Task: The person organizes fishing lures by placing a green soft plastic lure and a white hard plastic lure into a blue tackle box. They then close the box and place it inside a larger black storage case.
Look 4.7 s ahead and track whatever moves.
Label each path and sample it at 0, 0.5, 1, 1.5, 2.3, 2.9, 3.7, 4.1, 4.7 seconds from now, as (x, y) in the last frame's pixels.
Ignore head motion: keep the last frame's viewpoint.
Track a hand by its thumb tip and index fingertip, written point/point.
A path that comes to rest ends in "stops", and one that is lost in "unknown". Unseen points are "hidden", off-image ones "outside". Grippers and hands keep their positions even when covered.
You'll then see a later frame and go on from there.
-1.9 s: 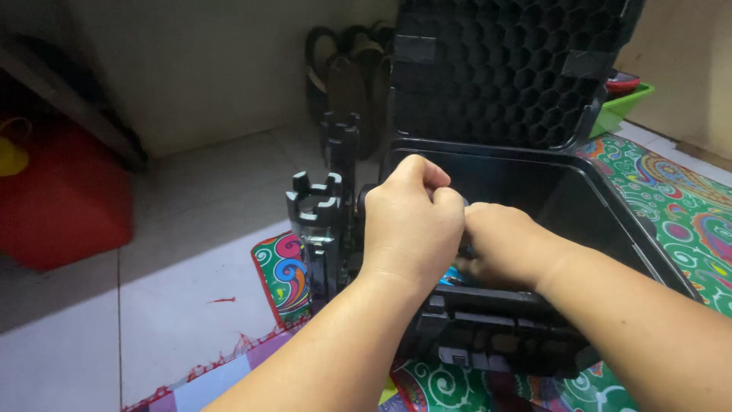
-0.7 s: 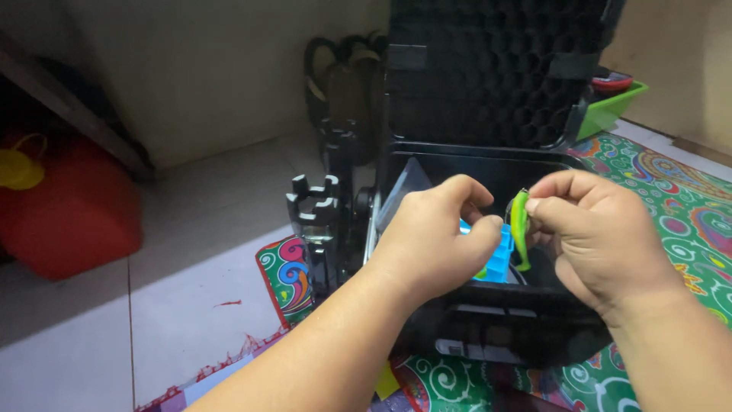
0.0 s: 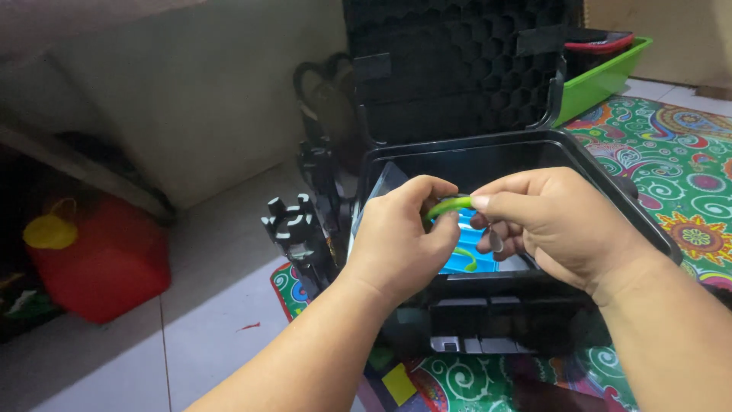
green soft plastic lure with metal hook: (450, 205) (454, 208) (452, 209) (451, 212) (464, 203) (443, 192) (450, 190) stops
left hand: (447, 221)/(451, 195) (456, 219)/(454, 198) (456, 219)/(454, 203) (459, 220)/(457, 207) (442, 212)/(456, 216) (437, 200)/(438, 196) (435, 204)/(434, 200) stops
right hand: (484, 199)/(467, 211) (482, 197)/(475, 218) (479, 194)/(475, 217) (480, 192)/(473, 217) (488, 182)/(474, 200) (469, 204)/(459, 204) (457, 201)/(447, 196) stops

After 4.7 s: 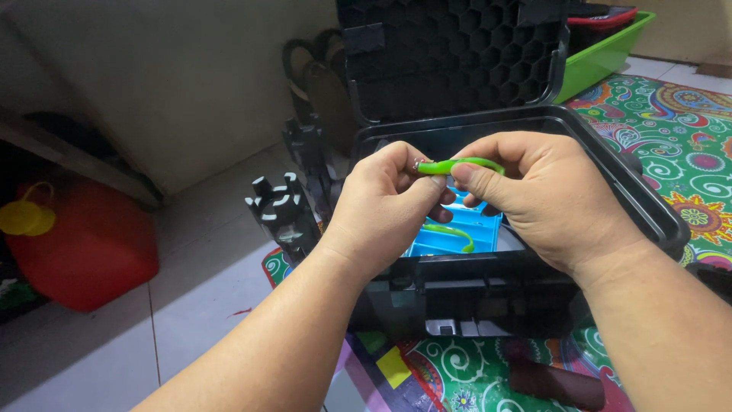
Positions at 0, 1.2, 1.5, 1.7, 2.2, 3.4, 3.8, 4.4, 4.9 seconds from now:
right hand: (459, 176)/(450, 171) (460, 185)/(451, 172) (460, 186)/(451, 176) (459, 187)/(449, 173) (460, 187)/(450, 170) (457, 189)/(450, 173) (459, 189)/(449, 171) (460, 186)/(450, 171) (457, 191)/(454, 152)

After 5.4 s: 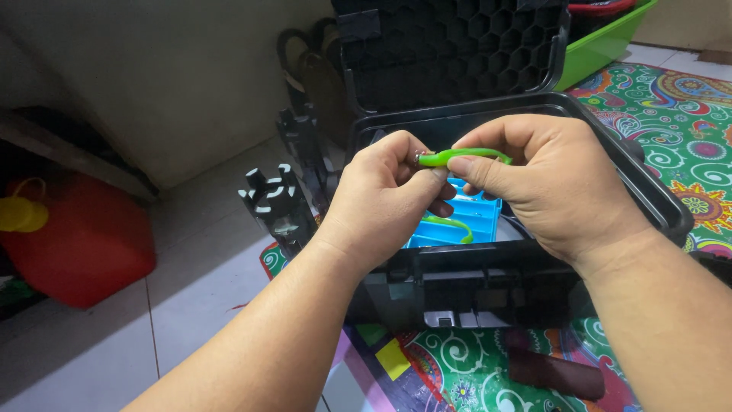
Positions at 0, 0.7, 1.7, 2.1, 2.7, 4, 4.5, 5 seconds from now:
green soft plastic lure with metal hook: (459, 154) (463, 154) (448, 140) (447, 141) (451, 136) (450, 133) stops
green soft plastic lure without hook: (448, 222) (448, 222) (455, 222) (462, 222) (468, 218) stops
left hand: (442, 172)/(437, 173) (446, 177)/(432, 138) (426, 161)/(427, 162) (422, 164)/(427, 164) (427, 157)/(434, 156) stops
right hand: (459, 170)/(452, 157) (465, 170)/(458, 158) (479, 227)/(484, 236) (486, 218)/(499, 234) (487, 219)/(484, 225) (495, 214)/(485, 200) (493, 205)/(493, 215) (487, 214)/(484, 218)

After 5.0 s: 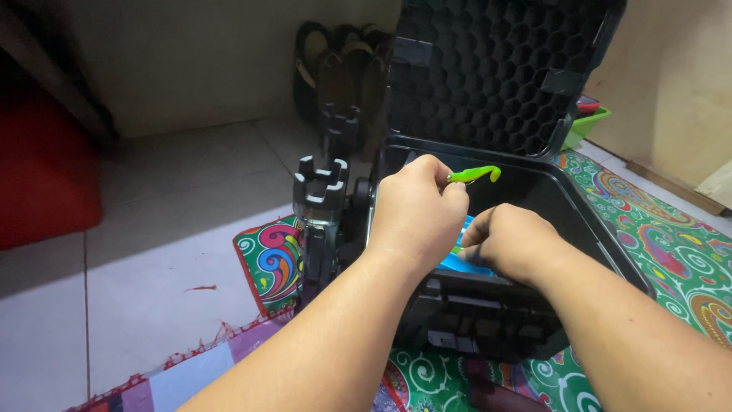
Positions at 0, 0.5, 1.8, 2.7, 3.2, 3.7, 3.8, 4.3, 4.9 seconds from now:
green soft plastic lure without hook: (457, 251) (461, 236) (462, 251) hidden hidden hidden hidden hidden hidden
right hand: (472, 253)/(468, 256) (476, 240)/(470, 239) (469, 246)/(460, 228) (455, 245)/(453, 241) (456, 246)/(458, 245) (453, 247)/(456, 246) (452, 246)/(457, 243) (464, 236)/(461, 236) (471, 231)/(461, 228)

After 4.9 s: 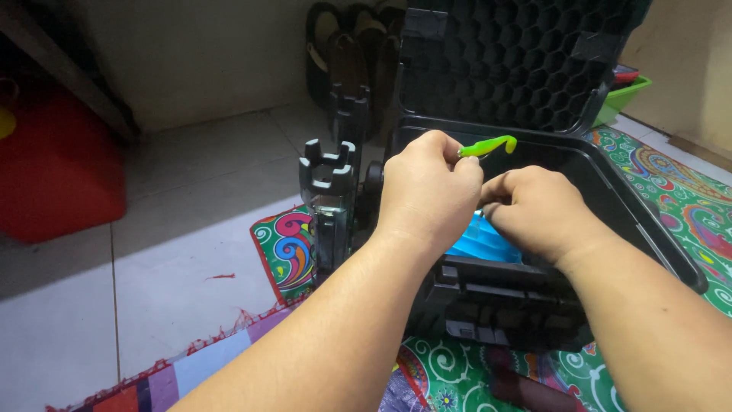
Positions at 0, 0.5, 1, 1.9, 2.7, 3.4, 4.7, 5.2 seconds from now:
green soft plastic lure without hook: hidden hidden hidden (472, 235) (493, 239) stops
right hand: (494, 211)/(482, 209) (491, 217)/(484, 224) (474, 226)/(473, 218) (483, 230)/(468, 215) (512, 230)/(501, 231) (493, 234)/(491, 240) (482, 233)/(469, 217) (482, 236)/(465, 218)

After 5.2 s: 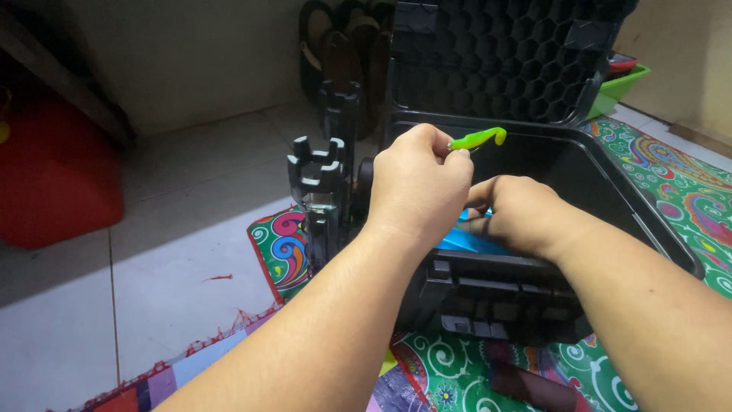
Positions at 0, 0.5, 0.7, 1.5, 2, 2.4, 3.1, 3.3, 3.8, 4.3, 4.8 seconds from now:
green soft plastic lure with metal hook: (477, 138) (477, 141) (483, 151) (476, 158) (476, 169) (475, 167) (476, 167) (477, 166) (484, 191) (484, 198) (493, 196)
left hand: (452, 156)/(457, 155) (453, 161)/(456, 160) (452, 167)/(453, 167) (446, 173)/(454, 171) (441, 180)/(451, 178) (442, 181)/(451, 179) (442, 180)/(451, 179) (442, 179)/(451, 177) (443, 190)/(454, 188) (450, 199)/(458, 197) (461, 198)/(469, 201)
right hand: (473, 227)/(456, 211) (525, 167)/(516, 161) (527, 214)/(525, 207) (504, 231)/(493, 228) (504, 226)/(500, 227) (510, 236)/(510, 239) (499, 236)/(482, 235) (497, 237)/(481, 234) (517, 210)/(507, 202) (511, 216)/(484, 200) (494, 214)/(489, 209)

